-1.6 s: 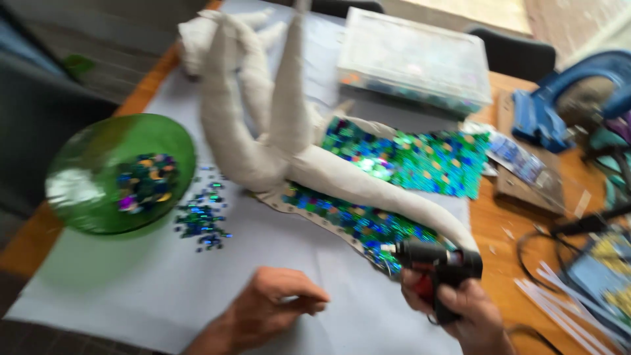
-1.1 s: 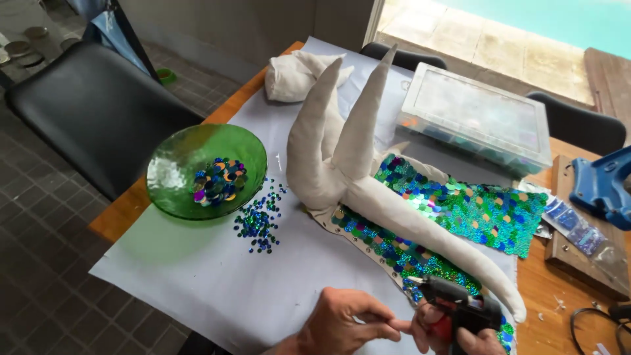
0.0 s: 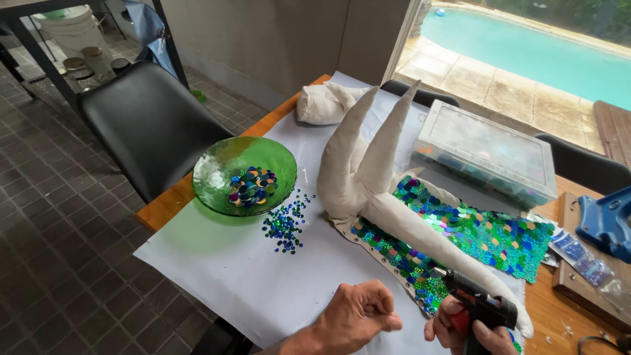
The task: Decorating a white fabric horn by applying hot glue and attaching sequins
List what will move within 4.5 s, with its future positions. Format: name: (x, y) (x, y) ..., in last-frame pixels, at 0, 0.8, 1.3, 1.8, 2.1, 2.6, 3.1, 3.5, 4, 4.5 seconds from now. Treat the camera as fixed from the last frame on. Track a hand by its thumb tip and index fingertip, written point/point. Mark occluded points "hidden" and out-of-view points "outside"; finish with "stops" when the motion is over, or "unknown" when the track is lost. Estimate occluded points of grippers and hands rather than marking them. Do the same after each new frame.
left hand: (404, 325)/(390, 318) (399, 316)/(398, 318) (383, 321)/(366, 301) (293, 241)/(290, 239) (293, 237)/(293, 245) (294, 232)/(297, 234) (279, 226)/(290, 218) (283, 230)/(281, 235) (291, 229)/(282, 231) (305, 231)/(303, 236)
right hand: (478, 319)/(452, 299) (480, 322)/(456, 285) (481, 325)/(457, 283) (474, 325)/(450, 287) (470, 324)/(450, 286) (471, 321)/(442, 305) (471, 325)/(442, 306) (471, 325)/(444, 292) (469, 324)/(450, 293) (479, 324)/(450, 290)

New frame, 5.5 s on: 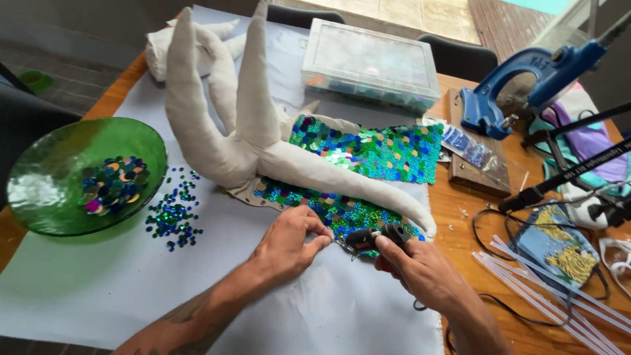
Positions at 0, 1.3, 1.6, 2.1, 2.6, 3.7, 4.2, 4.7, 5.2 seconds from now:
black hot glue gun with red trigger: (379, 239) (373, 240) (376, 241) (381, 240) (378, 239) (406, 233) (302, 305) (285, 307) (277, 301)
left hand: (329, 239)/(329, 241) (335, 241)/(334, 239) (339, 239)/(338, 242) (331, 241)/(329, 243) (324, 242)/(336, 239) (295, 258)/(317, 243) (285, 305)/(304, 306) (284, 299)/(281, 320) (272, 296)/(259, 323)
right hand: (379, 237)/(378, 276) (372, 238)/(372, 276) (375, 239)/(373, 277) (382, 239)/(375, 277) (380, 238)/(373, 276) (415, 240)/(389, 232) (318, 311)/(319, 279) (331, 267)/(339, 238) (327, 273)/(336, 237)

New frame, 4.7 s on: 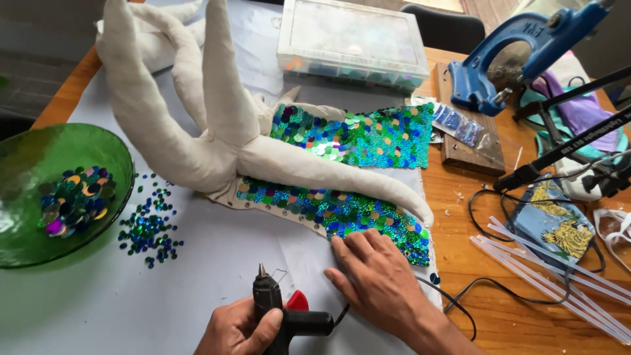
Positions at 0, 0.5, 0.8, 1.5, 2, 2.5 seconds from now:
small green sequin: hidden hidden hidden hidden (361, 276) (349, 291)
left hand: (279, 309)/(278, 329) (266, 305)/(255, 335) (273, 293)/(268, 295) (292, 289)/(322, 239) (310, 263)/(309, 254) (350, 303)/(346, 291)
right hand: (326, 271)/(333, 239) (322, 277)/(330, 237) (325, 272)/(329, 240) (328, 291)/(331, 244) (366, 299)/(366, 275) (402, 335)/(353, 283)

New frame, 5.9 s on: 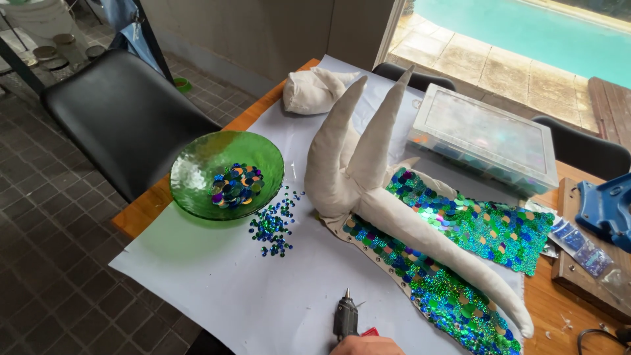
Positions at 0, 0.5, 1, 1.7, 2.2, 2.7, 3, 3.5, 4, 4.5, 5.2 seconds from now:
black hot glue gun with red trigger: (346, 320) (346, 320) (346, 320) (346, 320) (346, 320) (346, 320) (346, 320) (346, 320) (346, 320) (346, 320) (349, 341)
small green sequin: hidden hidden hidden (430, 354) outside outside outside (401, 338) (384, 346) (374, 348) (359, 293)

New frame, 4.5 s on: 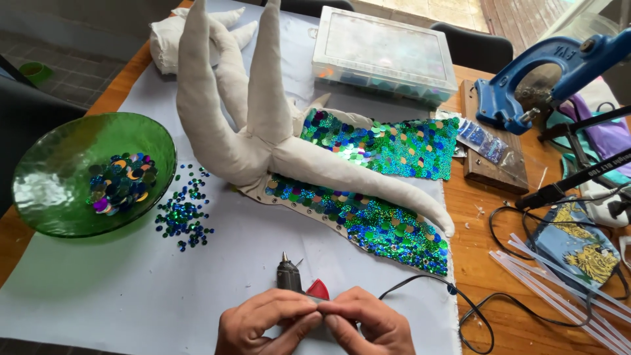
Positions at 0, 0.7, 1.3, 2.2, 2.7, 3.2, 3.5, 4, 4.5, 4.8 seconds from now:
black hot glue gun with red trigger: (291, 281) (300, 303) (404, 263) (390, 248) (396, 251) (398, 252) (398, 252) (400, 253) (407, 258) (411, 260)
small green sequin: (318, 307) (289, 260) (349, 234) (350, 238) (351, 240) (355, 237) (354, 238) (356, 238) hidden hidden
left hand: (321, 314)/(316, 309) (285, 262)/(284, 268) (347, 237)/(346, 240) (348, 239)/(345, 239) (349, 238)/(345, 239) (339, 233)/(338, 240) (345, 234)/(344, 241) (353, 239)/(349, 234) (338, 236)/(352, 240) (330, 230)/(356, 233)
right hand: (329, 321)/(320, 306) (315, 318)/(312, 282) (396, 277)/(391, 293) (383, 261)/(382, 287) (389, 266)/(389, 292) (389, 266)/(398, 296) (389, 266)/(399, 297) (391, 267)/(394, 295) (397, 270)/(392, 288) (405, 273)/(389, 283)

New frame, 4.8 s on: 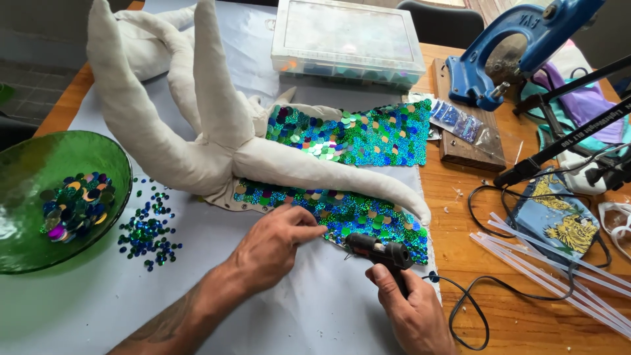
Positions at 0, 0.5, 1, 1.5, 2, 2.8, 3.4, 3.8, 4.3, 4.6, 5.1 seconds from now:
black hot glue gun with red trigger: (384, 254) (406, 258) (407, 261) (408, 263) (407, 262) (406, 265) (403, 267) (404, 268) (395, 260) (390, 262) (383, 257)
left hand: (301, 231)/(327, 231) (290, 277)/(281, 279) (176, 252)/(180, 241) (176, 236)/(183, 235) (168, 229)/(170, 230) (189, 238)/(184, 235) (335, 232)/(333, 234) (333, 232)/(331, 231) (335, 233)/(331, 236) (330, 230)/(328, 230) (334, 234)/(329, 239)
right hand: (379, 268)/(367, 278) (402, 274)/(384, 273) (404, 277)/(385, 276) (403, 278)/(384, 276) (402, 277)/(384, 276) (401, 280)/(384, 278) (400, 285)/(378, 280) (400, 286)/(376, 278) (391, 276)/(372, 280) (384, 277)/(371, 288) (379, 272)/(373, 288)

